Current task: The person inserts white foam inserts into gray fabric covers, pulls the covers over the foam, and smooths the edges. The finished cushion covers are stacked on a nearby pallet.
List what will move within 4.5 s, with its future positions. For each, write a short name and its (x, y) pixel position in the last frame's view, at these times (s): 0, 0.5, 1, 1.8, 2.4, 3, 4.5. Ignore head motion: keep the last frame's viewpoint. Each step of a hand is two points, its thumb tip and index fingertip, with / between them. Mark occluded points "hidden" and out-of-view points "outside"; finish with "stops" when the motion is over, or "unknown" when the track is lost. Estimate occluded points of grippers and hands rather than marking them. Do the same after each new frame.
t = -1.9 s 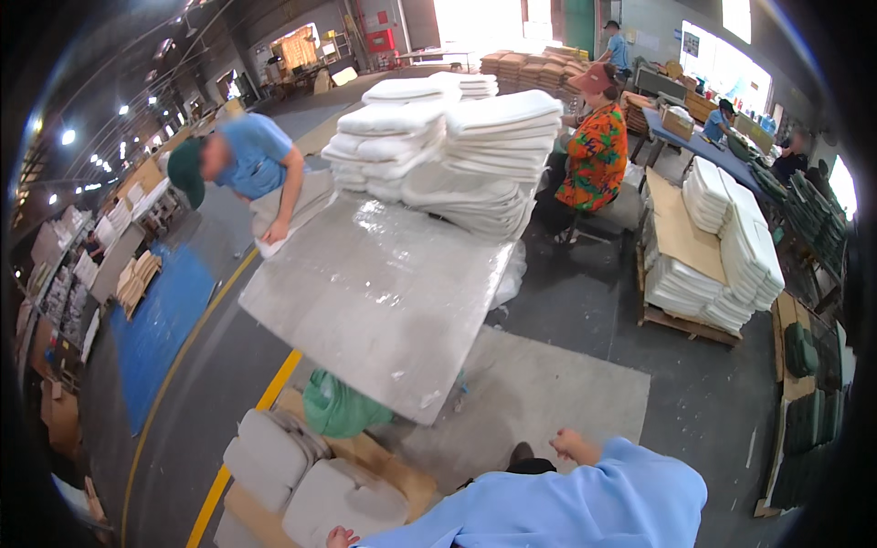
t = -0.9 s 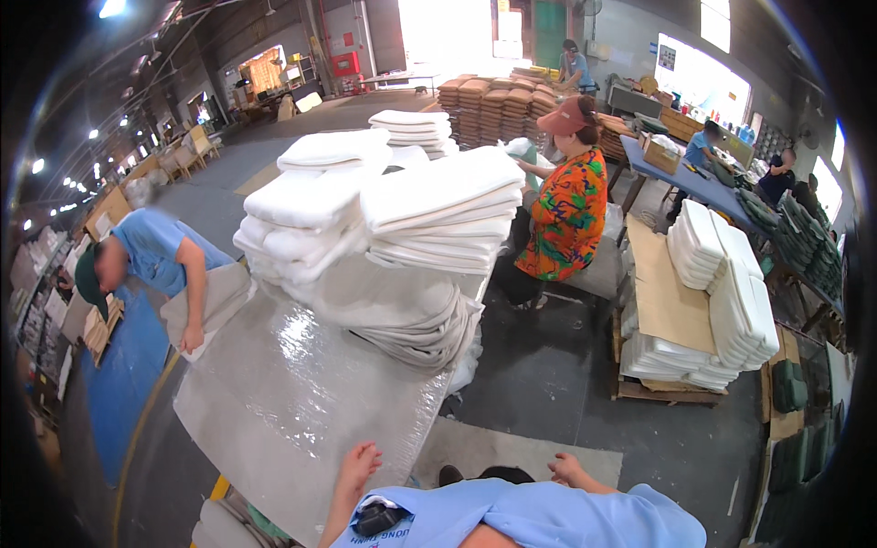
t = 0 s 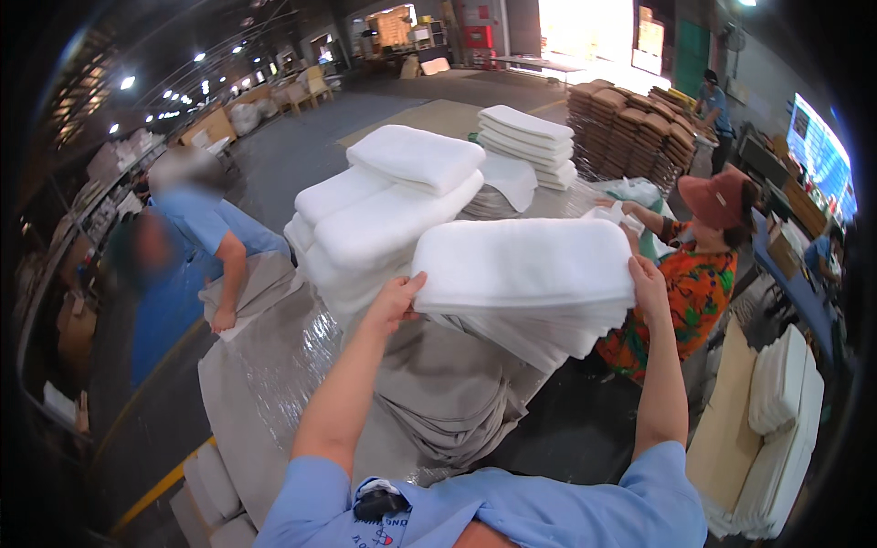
white foam insert: (523, 263) (511, 262) (347, 466) (314, 501) stops
left hand: (426, 271)/(425, 280) (413, 284)/(413, 279) (286, 517)/(288, 509) (287, 502)/(268, 487) (298, 503)/(284, 484) (305, 527)/(295, 506) (299, 498)/(284, 478)
right hand: (632, 256)/(631, 253) (630, 256)/(636, 239) (430, 432)/(435, 407) (321, 488)/(312, 464) (308, 502)/(299, 478) (316, 521)/(303, 491) (304, 486)/(297, 467)

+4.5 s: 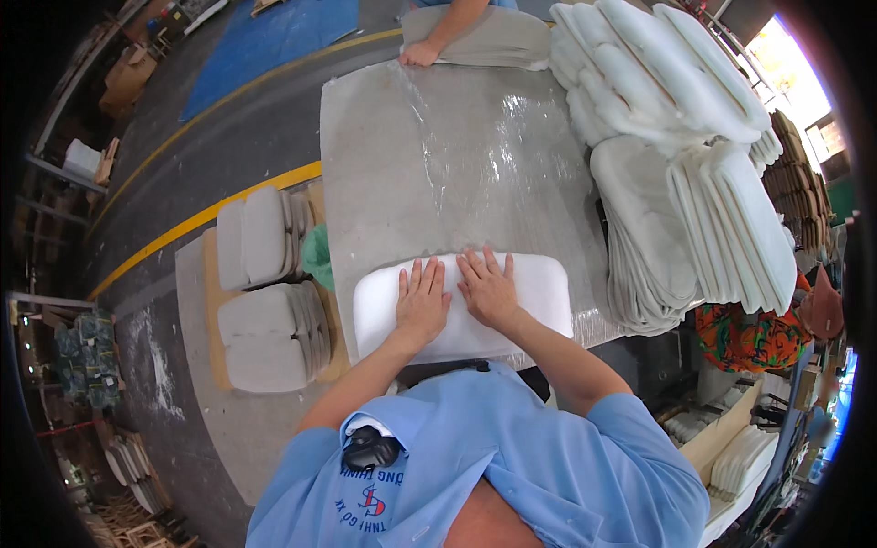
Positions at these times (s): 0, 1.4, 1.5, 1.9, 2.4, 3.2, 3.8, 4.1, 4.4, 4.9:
white foam insert: (462, 306) (458, 308) (458, 308) (461, 309) (474, 328) (486, 334) (488, 324) (484, 324) (491, 330) (480, 332)
gray fabric cover: (643, 212) (643, 212) (643, 212) (643, 212) (643, 212) (643, 212) (643, 212) (651, 214) (652, 202) (681, 155)
left hand: (446, 294)/(439, 261) (354, 312)/(354, 311) (355, 309)/(362, 311) (348, 289)/(350, 297) (380, 342)/(375, 335) (441, 371)/(454, 330) (440, 359)/(450, 323) (436, 362)/(447, 324) (451, 364)/(463, 327) (450, 368)/(460, 328)
right hand: (463, 282)/(464, 254) (562, 280)/(570, 271) (560, 285)/(564, 280) (564, 262)/(559, 271) (593, 294)/(575, 295) (547, 285)/(531, 292) (607, 209)/(624, 194) (606, 199)/(614, 191) (680, 190)/(677, 191) (774, 175)/(748, 153)

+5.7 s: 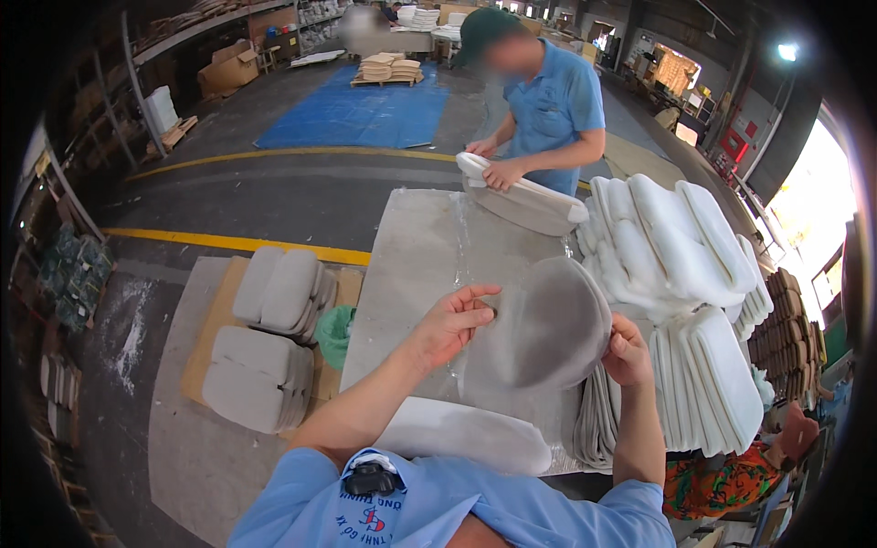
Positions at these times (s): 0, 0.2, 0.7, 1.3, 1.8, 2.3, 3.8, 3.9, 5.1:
gray fabric cover: (541, 326) (533, 350) (509, 344) (480, 308) (479, 353) (486, 366) (573, 372) (573, 372) (531, 399)
left hand: (490, 313)/(498, 291) (503, 348)/(515, 322) (448, 365)/(464, 350) (442, 263)/(456, 253) (491, 318)/(516, 312) (443, 357)/(466, 341) (494, 399)/(495, 376) (506, 385)/(507, 363) (421, 398)/(433, 376)
right hand: (617, 337)/(590, 311) (574, 349)/(565, 322) (560, 304)/(553, 304) (599, 367)/(598, 361) (552, 324)/(545, 305) (557, 327)/(550, 318) (613, 314)/(612, 310) (619, 310)/(617, 306) (451, 317)/(438, 318)

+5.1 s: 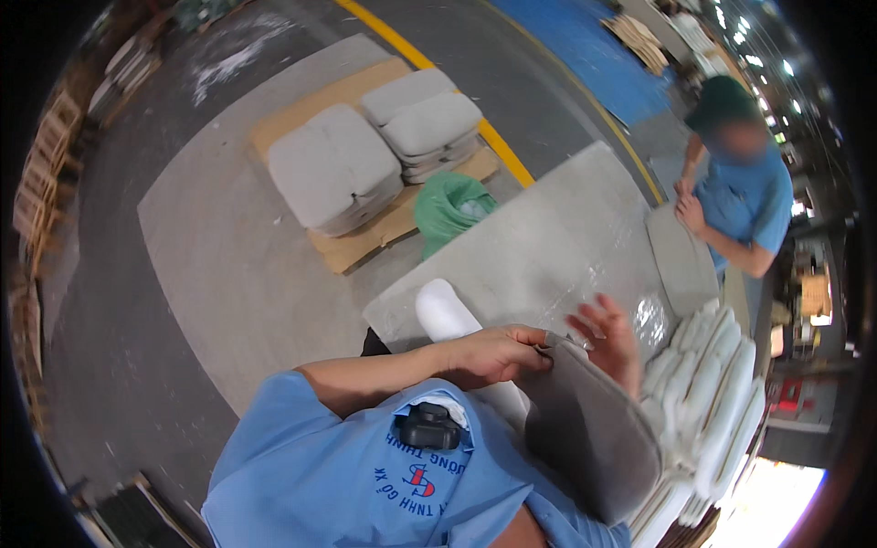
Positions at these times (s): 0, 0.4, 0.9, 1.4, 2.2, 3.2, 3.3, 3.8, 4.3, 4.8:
gray fabric cover: (586, 427) (564, 408) (555, 434) (497, 372) (475, 342) (502, 353) (501, 355) (502, 359) (507, 345) (452, 306)
left hand: (546, 361)/(567, 350) (501, 346)/(512, 342) (485, 378)/(504, 380) (417, 316)/(424, 309) (427, 295)/(426, 286) (414, 294)/(427, 284) (427, 298)/(439, 287) (419, 302)/(436, 286) (417, 279)/(439, 268) (369, 203)/(386, 193)
right hand: (626, 322)/(601, 302) (545, 337)/(523, 347) (533, 376)/(522, 380) (460, 323)/(453, 316) (439, 261)/(426, 263) (591, 418)/(598, 414) (591, 413)/(600, 411) (586, 437)/(588, 438) (578, 439)/(583, 437) (529, 397)/(539, 394)

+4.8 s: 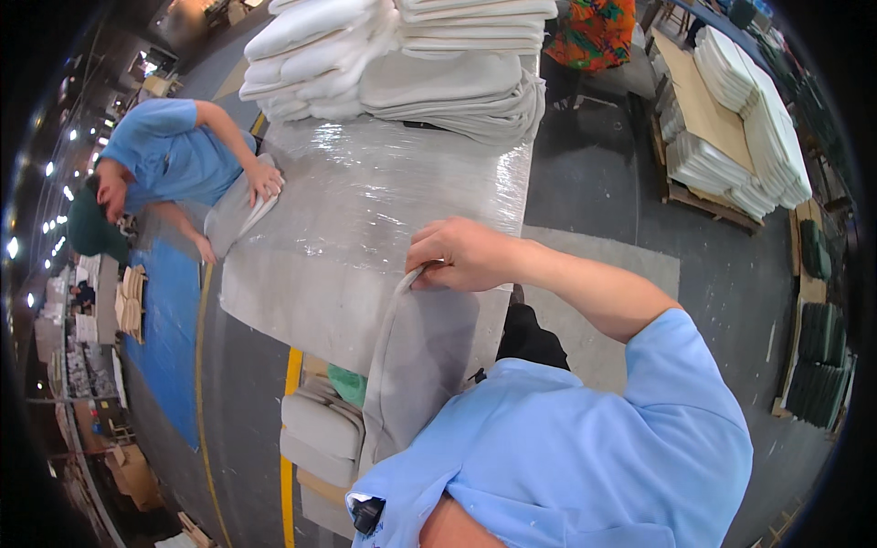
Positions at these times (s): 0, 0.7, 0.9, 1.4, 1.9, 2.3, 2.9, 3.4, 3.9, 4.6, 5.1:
gray fabric cover: (418, 363) (431, 341) (440, 348) (459, 340) (447, 357) (439, 358) (441, 372) (432, 356) (422, 361) stops
left hand: (403, 455)/(389, 445) (416, 324)/(396, 327) (433, 351)/(414, 343) (444, 389)/(440, 374) (443, 313)/(469, 290) (443, 309)/(454, 302) (429, 326)/(438, 324) (444, 289)/(442, 284) (448, 319)/(447, 306) (453, 307)/(443, 305) (453, 299)/(443, 296)
right hand: (422, 285)/(413, 277) (481, 256)/(472, 268) (469, 305)/(452, 316) (470, 316)/(436, 331) (476, 321)/(475, 319) (478, 318)/(473, 303) (474, 354)/(464, 347) (465, 317)/(476, 312) (457, 320)/(459, 307) (466, 317)/(468, 317) (467, 323)/(445, 316)

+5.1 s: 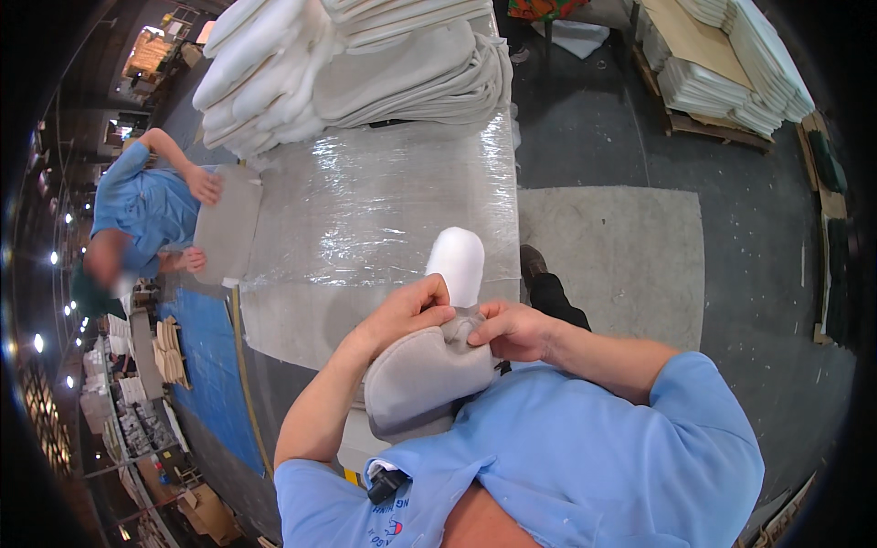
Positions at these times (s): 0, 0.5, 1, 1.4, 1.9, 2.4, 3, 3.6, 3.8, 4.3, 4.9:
white foam insert: (455, 267) (455, 267) (455, 267) (454, 257) (447, 236) (450, 199) (466, 219) (530, 249) hidden hidden hidden
gray fabric cover: (428, 378) (425, 377) (420, 376) (412, 371) (415, 349) (422, 312) (447, 312) (478, 332) (475, 333) (490, 340) (523, 340)
left hand: (451, 313)/(441, 311) (452, 312)/(443, 311) (457, 316)/(441, 319) (453, 309)/(436, 303) (460, 279)/(447, 269) (466, 235)/(455, 243) (475, 235)/(476, 255) (526, 267)/(518, 270) (530, 266)/(518, 270) (542, 258)/(532, 266) (537, 256)/(529, 251)
right hand: (469, 336)/(448, 331) (470, 320)/(463, 317) (468, 312)/(466, 309) (467, 310)/(474, 308) (464, 278)/(468, 274) (473, 229)/(471, 238) (483, 243)/(488, 254) (534, 267)/(533, 284) (538, 262)/(526, 276) (538, 247)/(517, 262) (533, 257)/(513, 270)

